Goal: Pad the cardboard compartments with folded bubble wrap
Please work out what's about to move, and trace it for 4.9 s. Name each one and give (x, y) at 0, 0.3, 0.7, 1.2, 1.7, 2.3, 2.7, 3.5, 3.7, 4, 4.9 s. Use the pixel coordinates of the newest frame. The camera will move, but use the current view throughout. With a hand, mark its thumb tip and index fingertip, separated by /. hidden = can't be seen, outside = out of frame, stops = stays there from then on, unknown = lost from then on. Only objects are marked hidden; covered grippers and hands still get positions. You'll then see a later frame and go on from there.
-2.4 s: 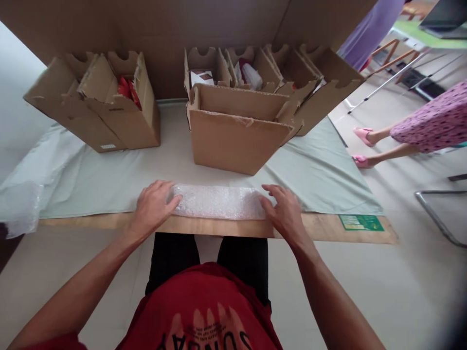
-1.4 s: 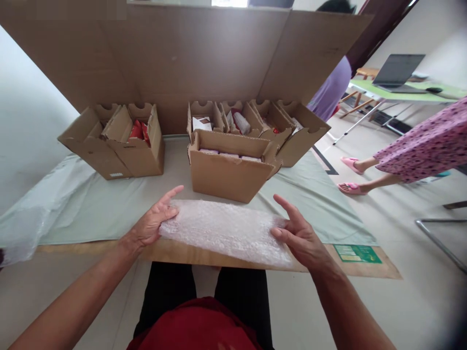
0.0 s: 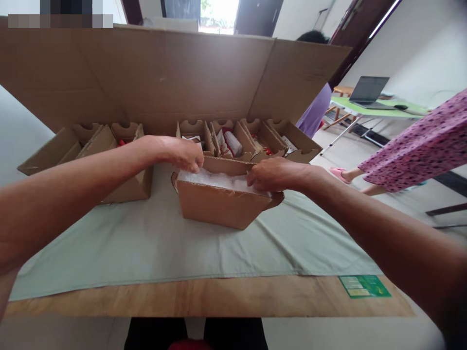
folded bubble wrap strip: (221, 181) (222, 182) (220, 182) (163, 138) stops
cardboard compartment box: (223, 197) (223, 197) (223, 197) (223, 197) (223, 196) (193, 229) (212, 248) (163, 240) (128, 227) (134, 220) (154, 171)
left hand: (193, 168)/(195, 171) (200, 171)/(197, 174) (206, 181)/(202, 184) (171, 187)/(170, 177) (192, 197)/(189, 179) (153, 245)/(153, 224) (153, 277)/(157, 240) (121, 287)/(111, 252) (118, 289)/(75, 259) (156, 292)/(109, 271) (185, 213)/(160, 192)
right hand: (261, 185)/(254, 190) (255, 179)/(250, 187) (248, 182)/(245, 190) (269, 219)/(268, 204) (257, 209)/(257, 193) (238, 241)/(238, 209) (263, 264)/(262, 226) (210, 237)/(209, 207) (172, 199)/(173, 181) (167, 188)/(178, 171) (186, 198)/(180, 199)

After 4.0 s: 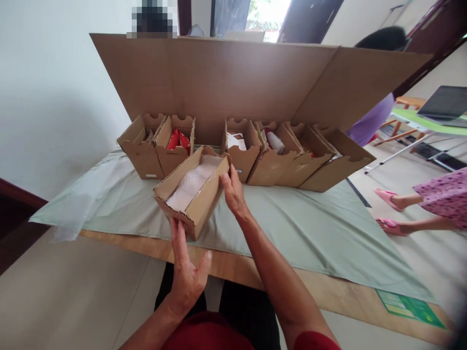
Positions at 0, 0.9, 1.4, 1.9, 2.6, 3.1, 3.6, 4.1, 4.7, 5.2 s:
cardboard compartment box: (193, 193) (205, 159) (211, 147) stops
cardboard box with red packet: (176, 146) (176, 146) (176, 146) (176, 146) (198, 195) (235, 216) (262, 185) (259, 188) stops
bubble wrap sheet: (74, 212) (74, 212) (74, 212) (74, 212) (74, 212) (74, 212) (74, 212) (98, 194) (75, 200) (88, 224)
left hand: (207, 249)/(180, 222) (228, 198)/(211, 176) (221, 201)/(215, 181) (190, 217)/(188, 208) (144, 202)/(146, 195) (179, 231)/(185, 215) (217, 200)/(218, 187) (111, 214)/(106, 204) (75, 218)/(68, 212) (89, 223)/(90, 227)
right hand: (224, 171)/(227, 161) (230, 186)/(219, 187) (227, 186)/(219, 188) (192, 168)/(191, 155) (231, 202)/(224, 202) (258, 256)/(258, 243) (264, 217)/(272, 216) (258, 221)/(269, 226) (258, 219)/(268, 225) (260, 222)/(267, 215)

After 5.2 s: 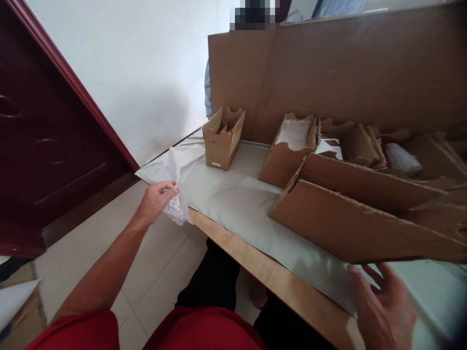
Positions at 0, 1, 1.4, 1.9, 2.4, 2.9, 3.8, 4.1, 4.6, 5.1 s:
bubble wrap sheet: (175, 190) (252, 230) (244, 240) (246, 239) (249, 235) (240, 222) (237, 228) (238, 232) (239, 226) (230, 227)
left hand: (176, 189)/(174, 193) (228, 225)/(228, 223) (232, 223)/(226, 218) (235, 223)/(226, 218) (233, 222)/(231, 217) (227, 218)/(225, 205) (222, 216)/(224, 203) (228, 217)/(224, 206) (212, 217)/(220, 213) (202, 218)/(209, 212)
right hand: (347, 258)/(357, 254) (291, 270)/(284, 261) (280, 289)/(276, 269) (406, 247)/(401, 243) (391, 267)/(400, 247) (244, 231)/(241, 230) (246, 221)/(243, 226) (257, 219)/(256, 225) (274, 235)/(272, 227) (259, 243)/(258, 225)

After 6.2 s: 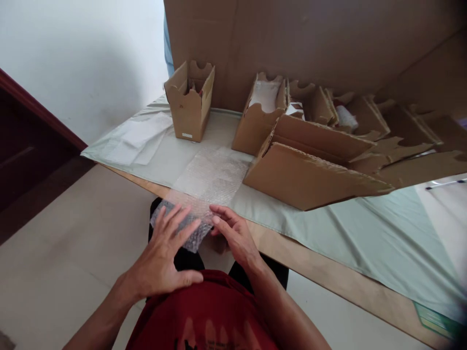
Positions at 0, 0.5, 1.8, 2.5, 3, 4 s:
bubble wrap sheet: (202, 197) (179, 202) (246, 221) (242, 224) (245, 225) (228, 197)
left hand: (200, 265)/(199, 222) (136, 219)/(140, 224) (199, 203)/(195, 194) (237, 233)/(242, 217) (237, 237)/(240, 220) (203, 155)/(201, 146)
right hand: (214, 215)/(208, 207) (232, 196)/(227, 180) (307, 246)/(304, 250) (302, 245)/(306, 235) (297, 242)/(300, 247) (264, 243)/(263, 240)

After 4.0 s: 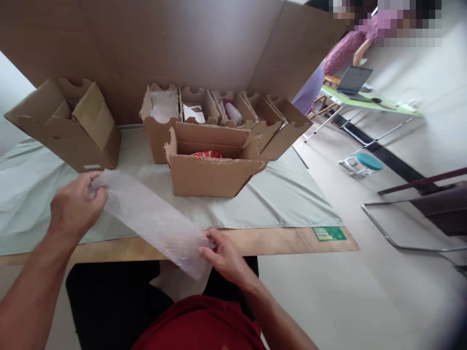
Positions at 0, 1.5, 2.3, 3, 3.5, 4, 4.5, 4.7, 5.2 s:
bubble wrap sheet: (152, 220) (135, 225) (137, 212) (136, 211) (136, 211) (142, 220) (144, 217) (143, 217) (150, 234)
left hand: (105, 185)/(104, 174) (132, 258)/(144, 244) (125, 239)/(125, 232) (130, 238)/(121, 221) (122, 243)/(119, 221) (135, 250)/(139, 241) (132, 235)/(127, 223) (133, 235)/(128, 223) (132, 241)/(133, 231)
right hand: (200, 249)/(200, 245) (183, 240)/(185, 225) (150, 225)/(152, 227) (156, 243)/(144, 232) (156, 238)/(146, 234) (158, 243)/(151, 232) (159, 233)/(154, 221) (157, 236)/(148, 232) (159, 222)/(158, 216)

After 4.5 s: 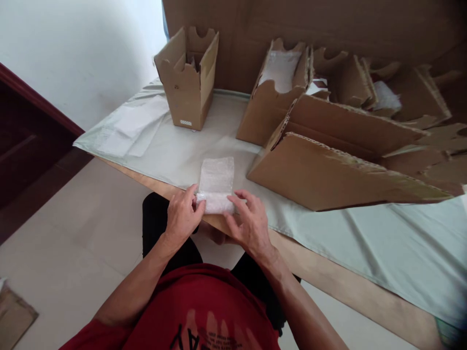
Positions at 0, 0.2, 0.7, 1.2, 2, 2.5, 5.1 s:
cardboard box with red packet: (339, 157) (339, 157) (339, 157) (339, 157) (339, 157) (337, 163) (249, 174)
bubble wrap sheet: (216, 189) (215, 187) (217, 206) (216, 209) (266, 237) (440, 147) (276, 171)
left hand: (201, 199)/(199, 186) (203, 199)/(201, 187) (203, 205)/(202, 195) (199, 207)/(199, 206) (277, 235)/(292, 231) (324, 171)/(333, 176) (231, 194)/(236, 162)
right hand: (226, 209)/(225, 196) (222, 211)/(215, 203) (231, 200)/(229, 194) (224, 197)/(222, 200) (282, 241)/(281, 237) outside (349, 218)/(354, 183)

